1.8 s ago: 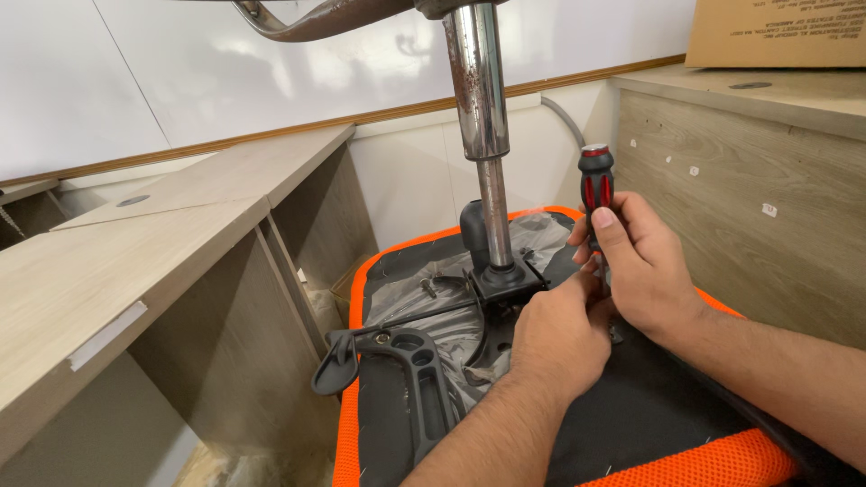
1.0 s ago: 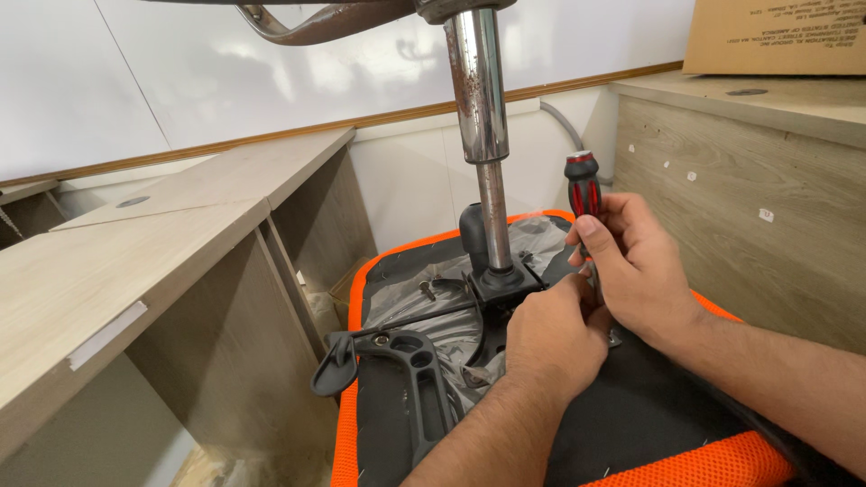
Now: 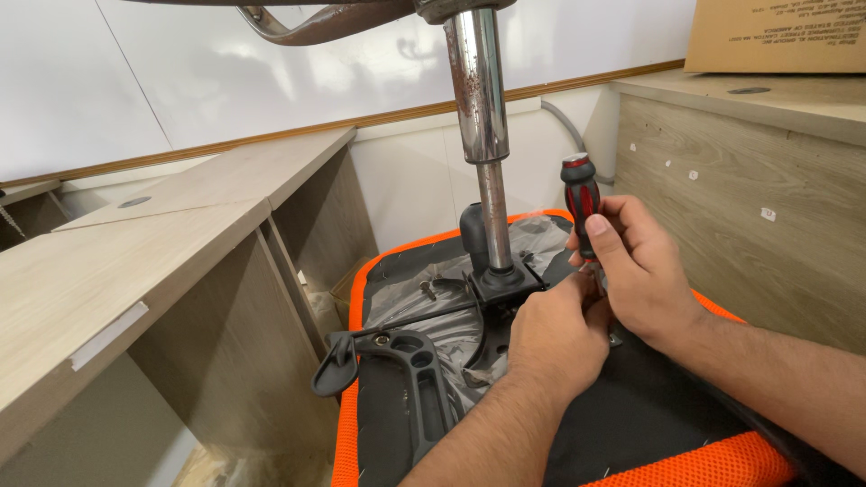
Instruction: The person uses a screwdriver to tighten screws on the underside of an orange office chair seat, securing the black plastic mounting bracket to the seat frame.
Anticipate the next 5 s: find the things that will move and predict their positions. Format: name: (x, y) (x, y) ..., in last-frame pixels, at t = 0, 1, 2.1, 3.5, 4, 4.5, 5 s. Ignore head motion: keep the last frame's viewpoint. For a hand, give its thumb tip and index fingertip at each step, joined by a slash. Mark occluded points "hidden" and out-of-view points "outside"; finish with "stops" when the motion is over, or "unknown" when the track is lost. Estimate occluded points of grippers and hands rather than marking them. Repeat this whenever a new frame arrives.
right hand: (592, 222)/(581, 213) (584, 229)/(596, 208) (590, 222)/(588, 206) (572, 237)/(594, 207) stops

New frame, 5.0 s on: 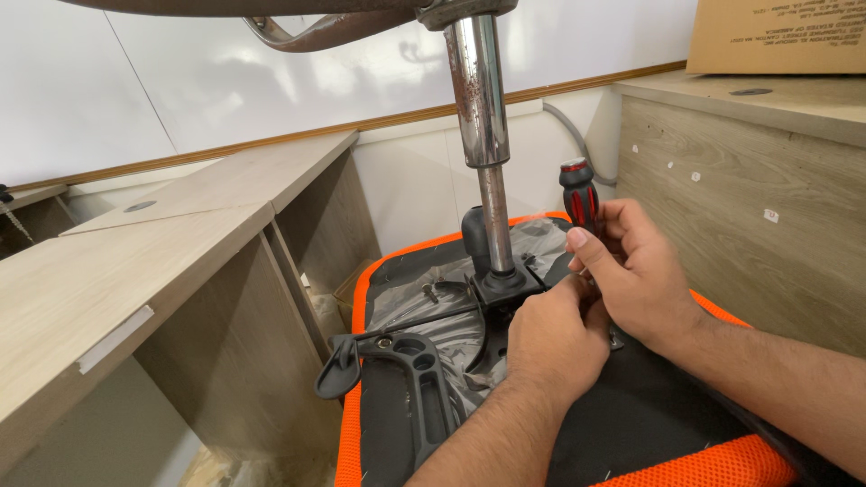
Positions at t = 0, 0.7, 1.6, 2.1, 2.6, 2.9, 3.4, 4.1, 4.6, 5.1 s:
red and black screwdriver: (585, 226) (591, 226) (603, 227) (605, 226) (613, 226) (632, 220) (642, 215) (589, 197) (598, 235) (588, 242)
left hand: (604, 302)/(598, 293) (610, 308)/(603, 298) (614, 312)/(602, 311) (613, 302)/(609, 299) (623, 340)/(612, 321) (626, 331)/(605, 312) (575, 304)/(561, 284) (520, 271)/(501, 269) (521, 271)/(503, 267) (548, 292)/(530, 280)
right hand: (578, 238)/(580, 221) (594, 222)/(583, 220) (590, 228)/(593, 223) (604, 217)/(584, 224) (614, 209)/(601, 213) (630, 202)/(630, 190) (651, 189)/(659, 183) (598, 168)/(603, 166) (588, 204)/(593, 201) (571, 223)/(577, 211)

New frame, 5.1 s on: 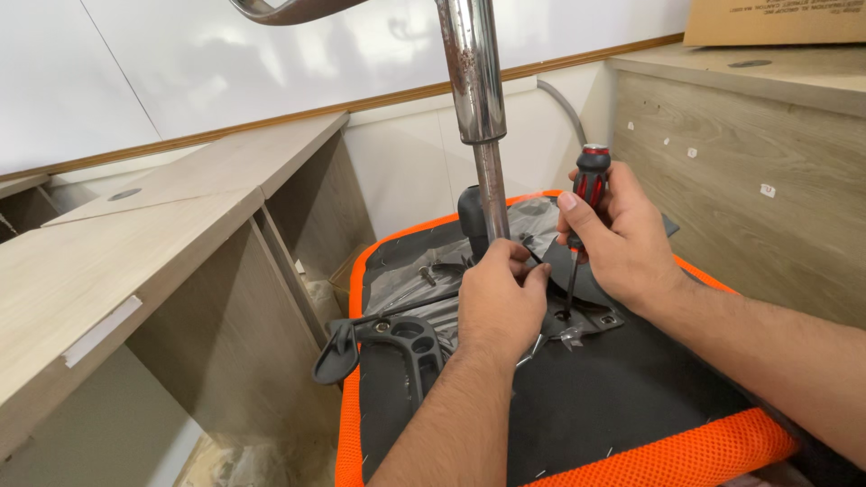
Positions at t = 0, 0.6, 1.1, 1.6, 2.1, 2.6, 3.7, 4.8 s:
red and black screwdriver: (583, 216) (643, 184) (638, 188) (639, 189) (645, 188) (648, 181) (573, 206) (590, 199)
left hand: (544, 268)/(525, 257) (601, 300)/(589, 287) (615, 306)/(602, 297) (616, 307)/(603, 301) (618, 313)/(614, 303) (623, 310)/(598, 303) (616, 310)/(594, 301) (616, 313)/(598, 294)
right hand: (566, 197)/(572, 185) (628, 154)/(634, 147) (618, 164)/(626, 157) (619, 164)/(626, 159) (627, 162)/(629, 159) (637, 160)/(638, 144) (564, 200)/(552, 186) (574, 187)/(572, 188)

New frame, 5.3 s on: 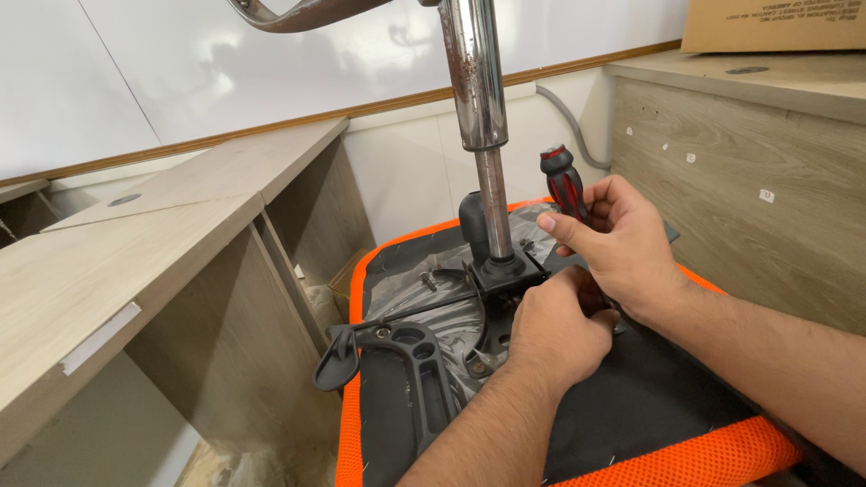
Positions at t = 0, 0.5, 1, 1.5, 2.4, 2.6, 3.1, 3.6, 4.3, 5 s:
red and black screwdriver: (575, 214) (566, 212) (563, 214) (571, 213) (579, 214) (582, 214) (578, 215) (584, 213) (591, 211) (594, 211)
right hand: (548, 218)/(570, 208) (560, 210)/(555, 209) (565, 216)/(557, 212) (563, 216)/(564, 211) (564, 215)/(568, 208) (577, 197)/(562, 209) (581, 194)/(556, 206) (579, 194)/(559, 200) (570, 210)/(581, 203) (574, 206)/(580, 208)

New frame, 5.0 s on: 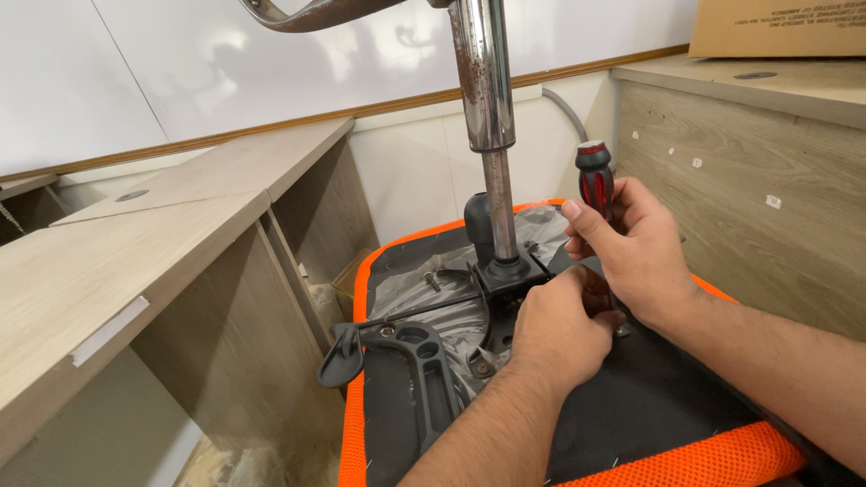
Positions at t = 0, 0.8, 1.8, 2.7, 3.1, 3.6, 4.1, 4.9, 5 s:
right hand: (580, 207)/(586, 210) (578, 207)/(589, 204) (591, 195)/(579, 202) (608, 184)/(577, 194) (587, 193)/(574, 197) (589, 199)/(590, 198) (585, 200)/(597, 191) (582, 205)/(600, 191) (604, 195)/(588, 189)

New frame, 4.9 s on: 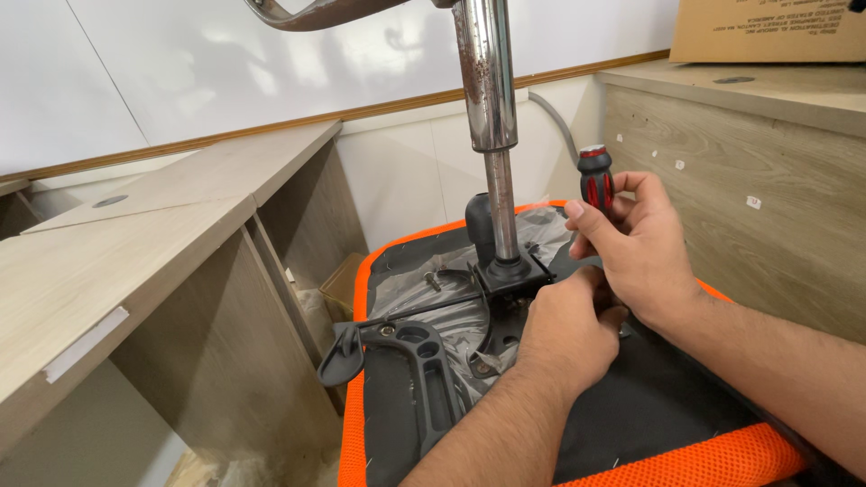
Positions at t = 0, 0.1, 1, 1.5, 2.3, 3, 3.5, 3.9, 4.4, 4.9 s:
red and black screwdriver: (601, 215) (597, 218) (595, 218) (590, 220) (583, 224) (582, 225) (582, 223) (587, 223) stops
left hand: (618, 314)/(612, 293) (614, 317)/(608, 293) (616, 323)/(608, 299) (619, 331)/(603, 294) (615, 331)/(603, 301) (612, 331)/(602, 303) (618, 331)/(603, 300) (618, 332)/(605, 303) (611, 332)/(605, 303) (612, 324)/(605, 301)
right hand: (581, 206)/(597, 193) (603, 197)/(586, 191) (579, 208)/(580, 201) (575, 216)/(592, 207) (570, 219)/(581, 210) (571, 214)/(569, 210) (566, 222)/(577, 212) (568, 220)/(582, 206) (600, 199)/(579, 210) (595, 195)/(573, 211)

